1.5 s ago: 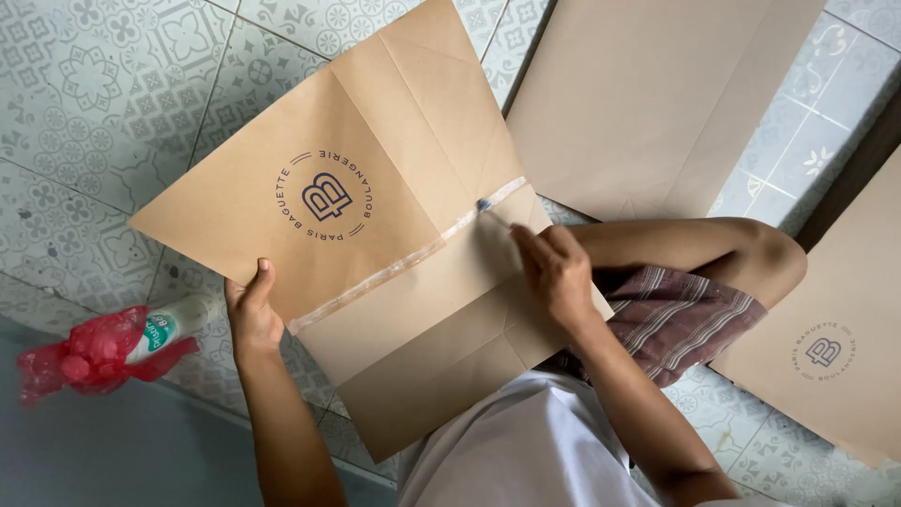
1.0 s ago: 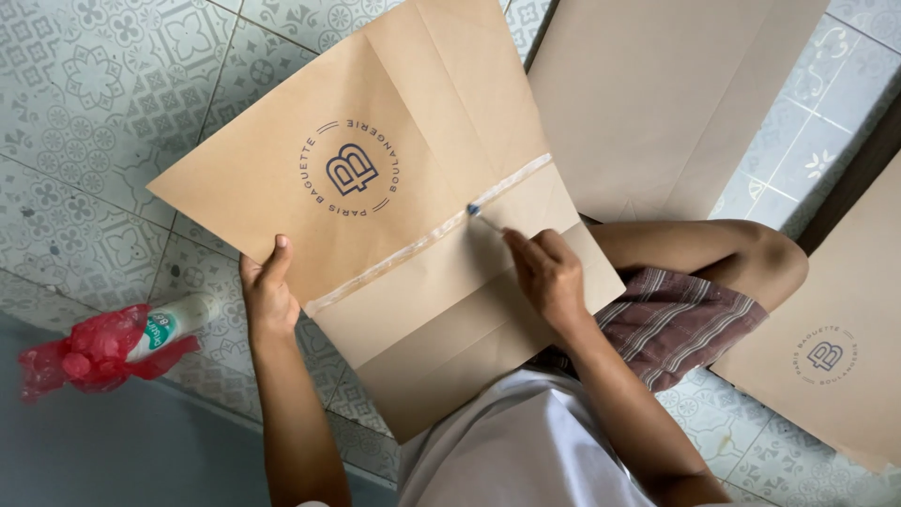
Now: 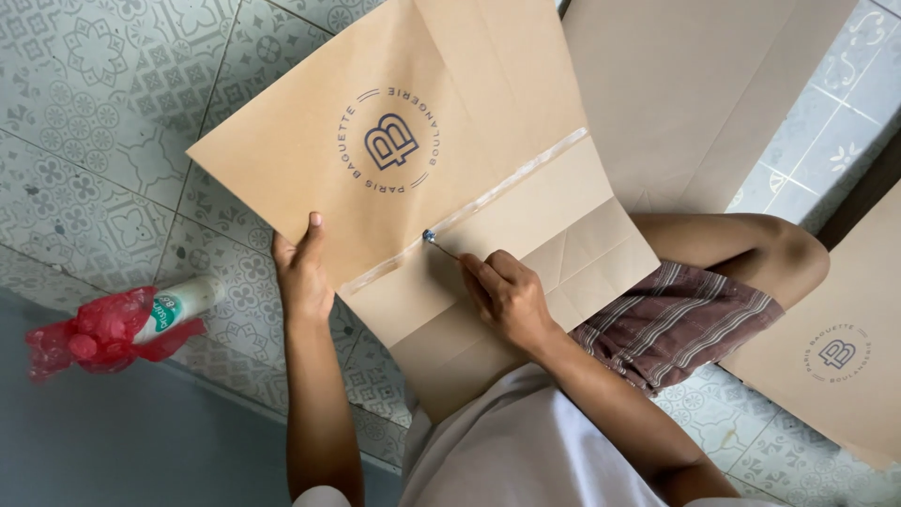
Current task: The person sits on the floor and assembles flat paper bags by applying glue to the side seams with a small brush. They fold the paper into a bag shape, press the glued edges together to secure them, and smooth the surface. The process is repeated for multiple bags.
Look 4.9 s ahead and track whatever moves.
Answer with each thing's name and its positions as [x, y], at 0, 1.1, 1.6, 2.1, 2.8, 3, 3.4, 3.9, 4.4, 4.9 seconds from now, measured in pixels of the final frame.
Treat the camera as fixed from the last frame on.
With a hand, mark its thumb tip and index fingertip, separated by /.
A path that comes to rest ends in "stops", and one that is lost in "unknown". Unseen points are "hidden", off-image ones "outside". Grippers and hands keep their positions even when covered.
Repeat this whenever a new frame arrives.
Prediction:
brown paper bag with logo: [429, 190] [424, 190] [390, 214] [389, 213] [366, 227] [366, 227] [368, 225] stops
small glue brush: [448, 252] [538, 186] [507, 206] [530, 193] [525, 198] [533, 193] stops
left hand: [316, 208]/[303, 190] [310, 205]/[293, 185] [264, 227]/[255, 212] [264, 224]/[255, 209] [245, 236]/[237, 219] [247, 237]/[236, 216] [248, 235]/[240, 217] [253, 234]/[242, 212] stops
right hand: [469, 267]/[465, 265] [554, 199]/[553, 198] [523, 223]/[520, 222] [547, 207]/[545, 207] [543, 208]/[541, 207] [551, 206]/[550, 204] [557, 207]/[556, 201] [549, 213]/[547, 206] stops

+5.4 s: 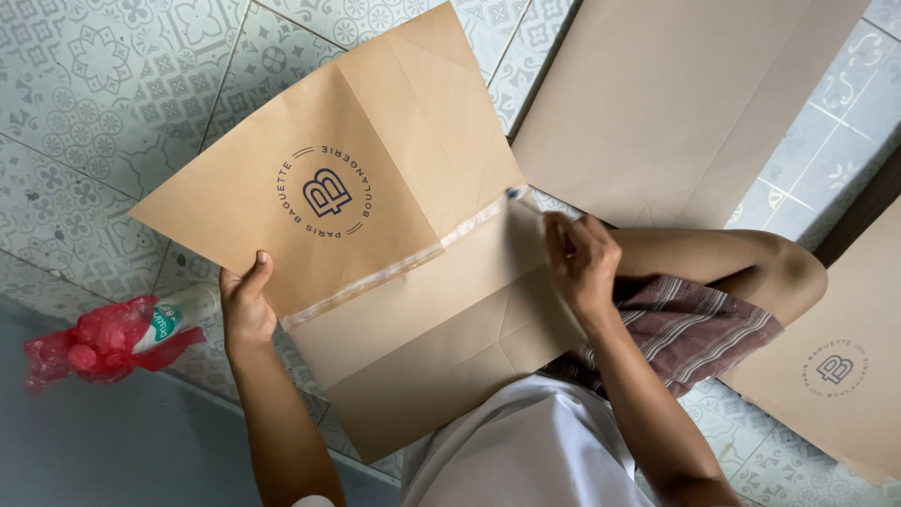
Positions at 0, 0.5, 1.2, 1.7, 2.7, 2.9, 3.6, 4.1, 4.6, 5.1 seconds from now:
brown paper bag with logo: [377, 235] [436, 184] [451, 185] [457, 173] stops
small glue brush: [532, 207] [530, 209] [416, 268] [484, 227] [435, 255] [475, 228] [422, 273] [387, 298] [402, 305] [400, 276]
left hand: [266, 243]/[250, 221] [329, 199]/[311, 180] [331, 202]/[321, 187] [343, 199]/[334, 186] [342, 198]/[335, 186] [343, 199]/[333, 186] [340, 202]/[337, 192] [342, 205]/[338, 193] [346, 204]/[347, 196] [346, 204]/[347, 193]
right hand: [550, 222]/[549, 225] [548, 228]/[544, 223] [439, 289]/[433, 283] [499, 244]/[494, 239] [452, 272]/[449, 267] [487, 243]/[484, 239] [439, 288]/[434, 285] [404, 309]/[398, 304] [415, 310]/[414, 304] [412, 287]/[411, 283]

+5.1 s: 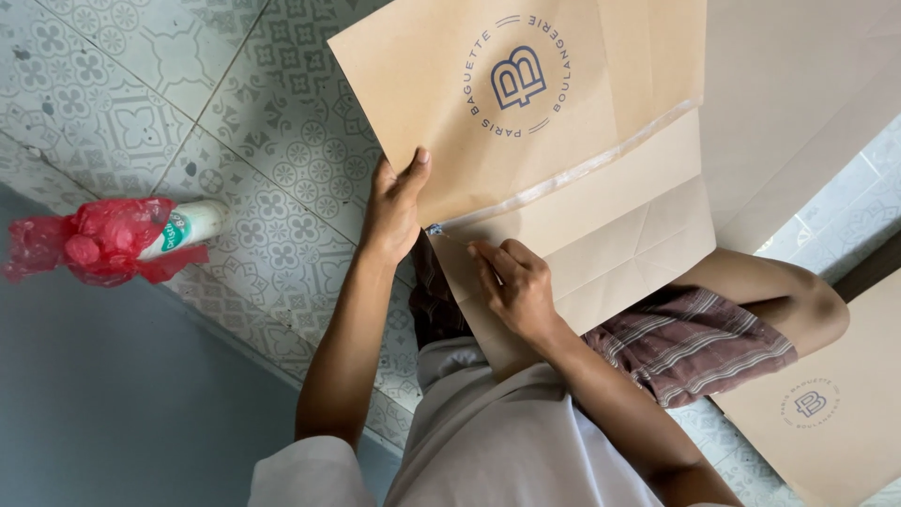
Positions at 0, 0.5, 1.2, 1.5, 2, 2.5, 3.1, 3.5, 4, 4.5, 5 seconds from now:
brown paper bag with logo: [542, 144] [511, 163] [344, 223] [355, 216] [535, 114] [793, 93] [757, 102] [766, 123] [802, 91] [817, 78] [800, 70]
small glue brush: [455, 239] [457, 271] [525, 38] [505, 44] hidden hidden [504, 45] stops
left hand: [419, 150]/[418, 138] [394, 139]/[387, 122] [204, 218]/[203, 206] [221, 208]/[211, 186] [409, 54]/outside outside [579, 93]/[585, 77] [591, 123]/[621, 100] [623, 83]/[653, 86] [662, 68]/[651, 34] [664, 45]/[647, 20]
right hand: [475, 253]/[474, 248] [485, 277]/[481, 273] [543, 42]/[540, 39] [508, 44]/[511, 29] [766, 139]/[679, 125] outside/[894, 162] [804, 209]/[808, 201] [795, 251]/[801, 214] [803, 209]/[813, 197] [829, 191]/outside [744, 166]/[775, 126]

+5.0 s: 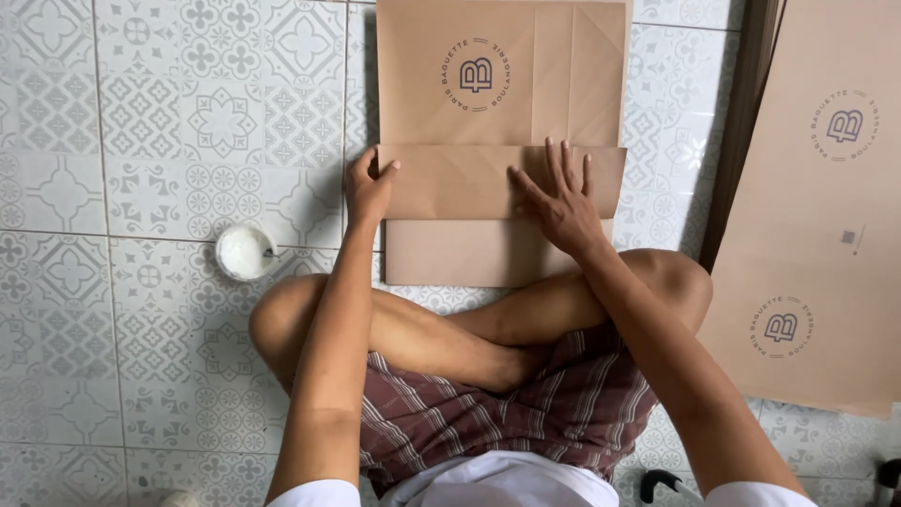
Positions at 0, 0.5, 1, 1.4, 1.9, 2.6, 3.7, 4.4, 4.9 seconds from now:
left hand: [397, 158]/[377, 146] [393, 149]/[380, 149] [392, 154]/[380, 154] [387, 149]/[376, 140] [389, 150]/[377, 141] [389, 150]/[382, 147] [398, 151]/[393, 147] [393, 153]/[388, 148] [524, 208]/[520, 166]
right hand: [517, 208]/[512, 167] [604, 152]/[621, 150] [608, 155]/[617, 156] [609, 155]/[618, 150] [609, 153]/[616, 149] [611, 151]/[619, 147] [534, 169]/[552, 137] [507, 190]/[513, 150] [510, 190]/[516, 149]

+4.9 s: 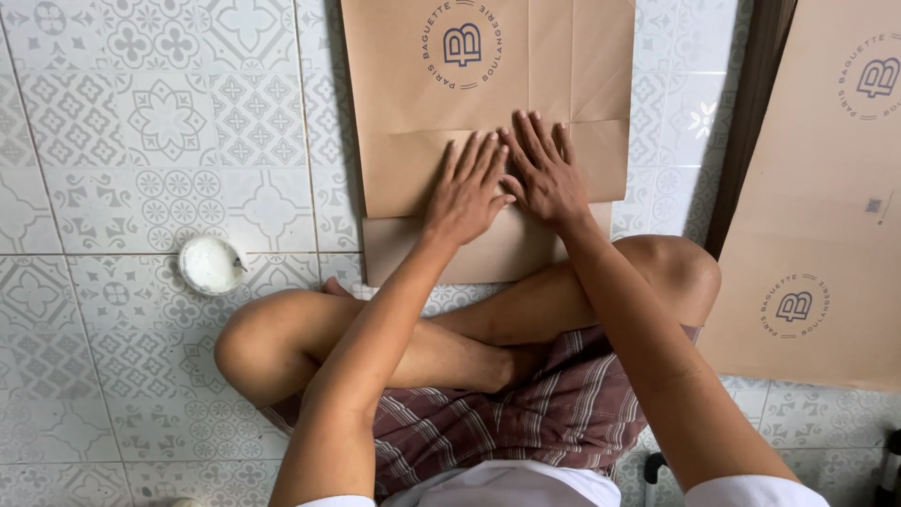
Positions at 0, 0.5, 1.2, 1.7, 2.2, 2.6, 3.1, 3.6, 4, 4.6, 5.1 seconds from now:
left hand: [512, 196]/[506, 148] [458, 186]/[451, 137] [377, 146]/[368, 133] [375, 147]/[371, 131] [429, 168]/[411, 132] [440, 167]/[427, 129] [469, 158]/[459, 121] [466, 168]/[467, 129] [408, 143]/[401, 109] stops
right hand: [496, 176]/[500, 129] [494, 176]/[499, 128] [493, 176]/[503, 126] [539, 142]/[552, 114] [557, 134]/[590, 100] [554, 135]/[590, 100] [550, 135]/[590, 98] [551, 134]/[590, 97] [549, 135]/[588, 96] [459, 188]/[473, 135] [542, 171]/[565, 114]

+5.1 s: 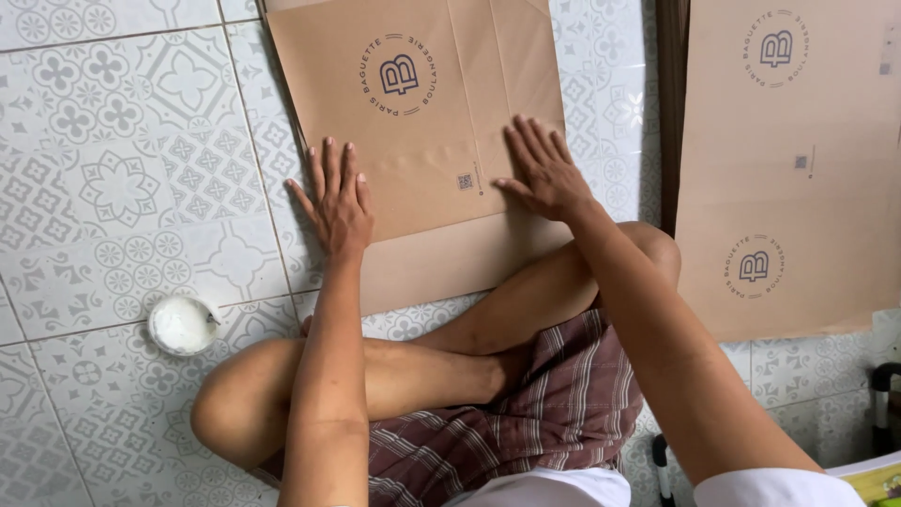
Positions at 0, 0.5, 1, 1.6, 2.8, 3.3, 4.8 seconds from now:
left hand: [360, 175]/[349, 145] [329, 172]/[306, 155] [324, 171]/[310, 166] [322, 170]/[310, 169] [449, 185]/[433, 142] [444, 178]/[436, 145] [444, 173]/[438, 143]
right hand: [493, 181]/[505, 125] [544, 129]/[565, 109] [552, 122]/[561, 122] [560, 115]/[557, 125] [501, 156]/[528, 106] [486, 155]/[507, 121] [506, 192]/[516, 134]

